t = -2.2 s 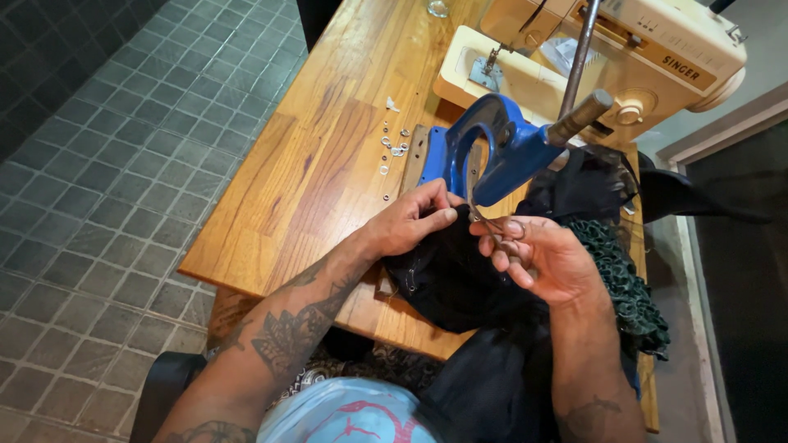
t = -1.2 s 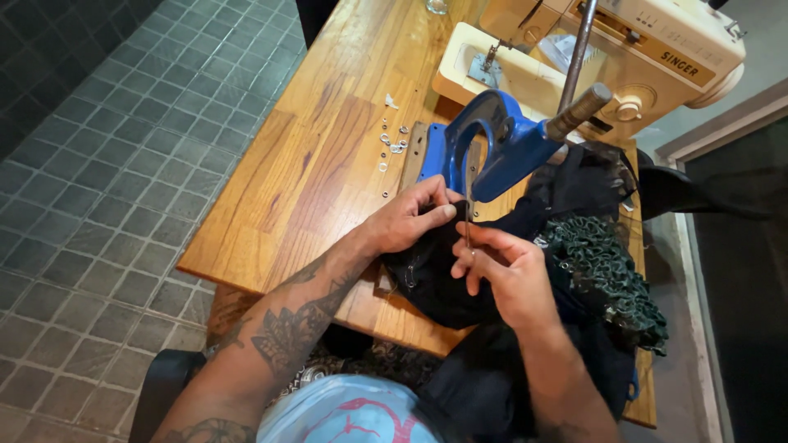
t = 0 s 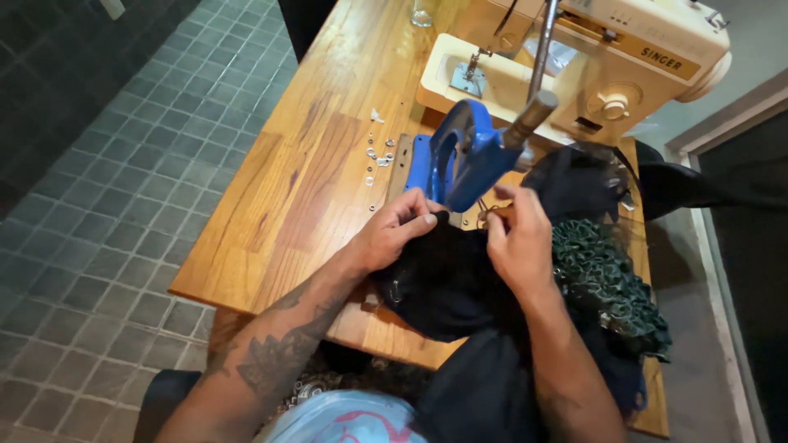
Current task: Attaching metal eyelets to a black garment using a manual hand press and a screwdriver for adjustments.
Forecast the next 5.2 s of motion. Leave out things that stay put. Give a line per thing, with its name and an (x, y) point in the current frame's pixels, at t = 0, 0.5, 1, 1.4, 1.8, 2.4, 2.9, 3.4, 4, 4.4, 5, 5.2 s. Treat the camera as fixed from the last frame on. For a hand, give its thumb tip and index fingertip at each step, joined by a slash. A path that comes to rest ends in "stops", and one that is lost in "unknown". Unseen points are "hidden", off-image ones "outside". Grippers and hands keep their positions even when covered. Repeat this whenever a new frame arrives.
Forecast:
small metal scissors: (485, 213) (471, 222) stops
left hand: (436, 220)/(429, 223) (436, 219)/(427, 222) (443, 217)/(431, 222) (441, 218)/(439, 209) (448, 213)/(445, 211) (449, 213)/(441, 207) (446, 217)/(447, 204) (449, 213)/(449, 218) (451, 210)/(442, 212) (434, 211)/(434, 211) (441, 219)/(437, 207) (443, 220)/(439, 208)
right hand: (491, 210)/(492, 197) (480, 211)/(479, 196) (452, 226)/(457, 217) (456, 226)/(453, 221) (463, 227)/(457, 224) (463, 226)/(453, 226) (457, 219)/(455, 223) (454, 221)/(457, 219) (456, 215)/(458, 211) stops

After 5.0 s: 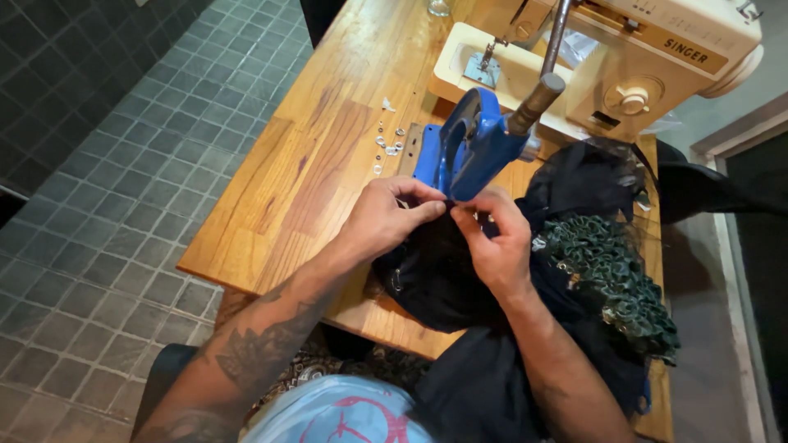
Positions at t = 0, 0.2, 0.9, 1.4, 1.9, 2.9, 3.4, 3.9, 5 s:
black garment: (456, 287) (456, 286) (457, 294) (451, 300) (448, 301) (450, 289) (437, 292) stops
small metal scissors: hidden hidden (471, 214) (471, 214) (471, 214) (471, 214) (475, 212) (470, 212) (496, 216)
left hand: (444, 208)/(441, 197) (446, 209)/(442, 197) (430, 245)/(430, 237) (419, 262)/(418, 257) (417, 255)/(418, 255) (387, 268)/(386, 270) (391, 270)/(391, 272) (392, 258)/(398, 259) (387, 264)/(392, 267)
right hand: (455, 210)/(461, 202) (453, 206)/(456, 199) (442, 248)/(442, 239) (429, 256)/(428, 250) (428, 255)/(424, 252) (468, 236)/(472, 234) (480, 220)/(485, 212) (471, 223)/(480, 222) (504, 222)/(519, 224)

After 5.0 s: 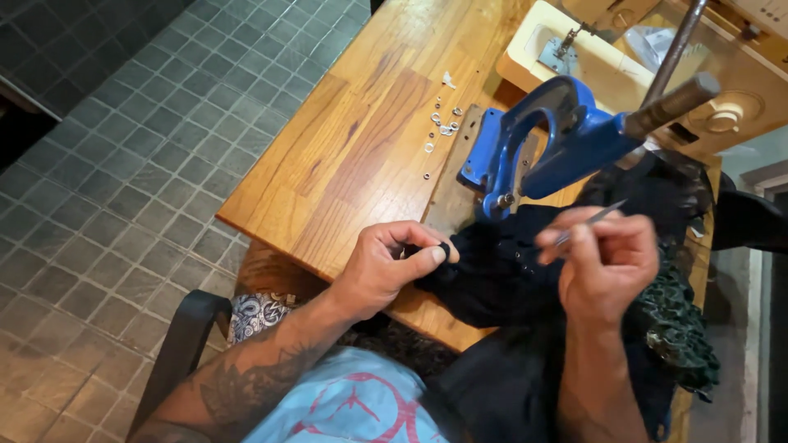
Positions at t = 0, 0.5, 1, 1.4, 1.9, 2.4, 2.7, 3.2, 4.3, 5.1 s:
black garment: (500, 288) (489, 301) (476, 307) (477, 308) (476, 308) (475, 309) (470, 307) (487, 306) stops
small metal scissors: (586, 224) (461, 254) (472, 278) (476, 275) (477, 278) (473, 281) (465, 279) (484, 268) (509, 272) (512, 271)
left hand: (444, 252)/(448, 255) (438, 250)/(437, 244) (438, 258)/(437, 253) (440, 261)/(439, 255) (444, 266)/(446, 262) (443, 270)/(445, 262) (443, 265)/(443, 258) (447, 261)/(449, 257) (459, 269)/(457, 262) (464, 267)/(463, 259)
right hand: (576, 229)/(594, 233) (469, 279)/(465, 254) (495, 301)/(476, 276) (498, 300)/(479, 276) (499, 300)/(479, 279) (497, 301)/(475, 278) (487, 298)/(463, 253) (487, 284)/(479, 247) (468, 267)/(469, 265) (472, 268)/(473, 265)

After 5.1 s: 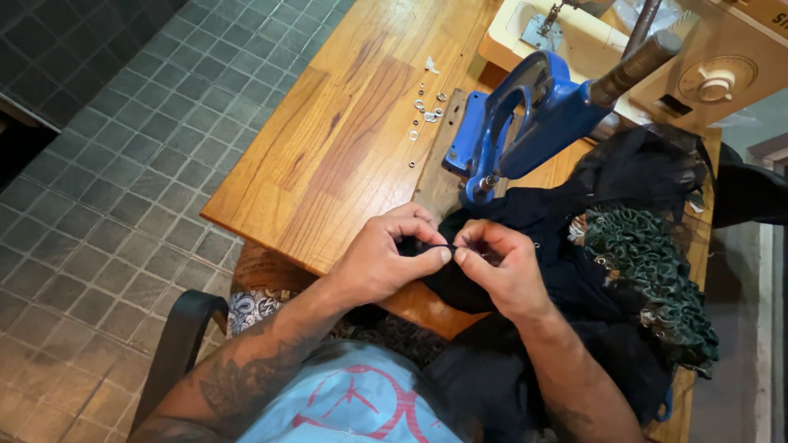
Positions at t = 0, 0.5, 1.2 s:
black garment: (475, 292) (489, 279) (492, 271)
small metal scissors: (488, 253) (500, 236) (517, 213)
left hand: (445, 253)/(445, 246) (488, 217)/(488, 209) (486, 178)/(476, 180)
right hand: (457, 255)/(458, 252) (498, 234)/(496, 223) (499, 180)/(504, 188)

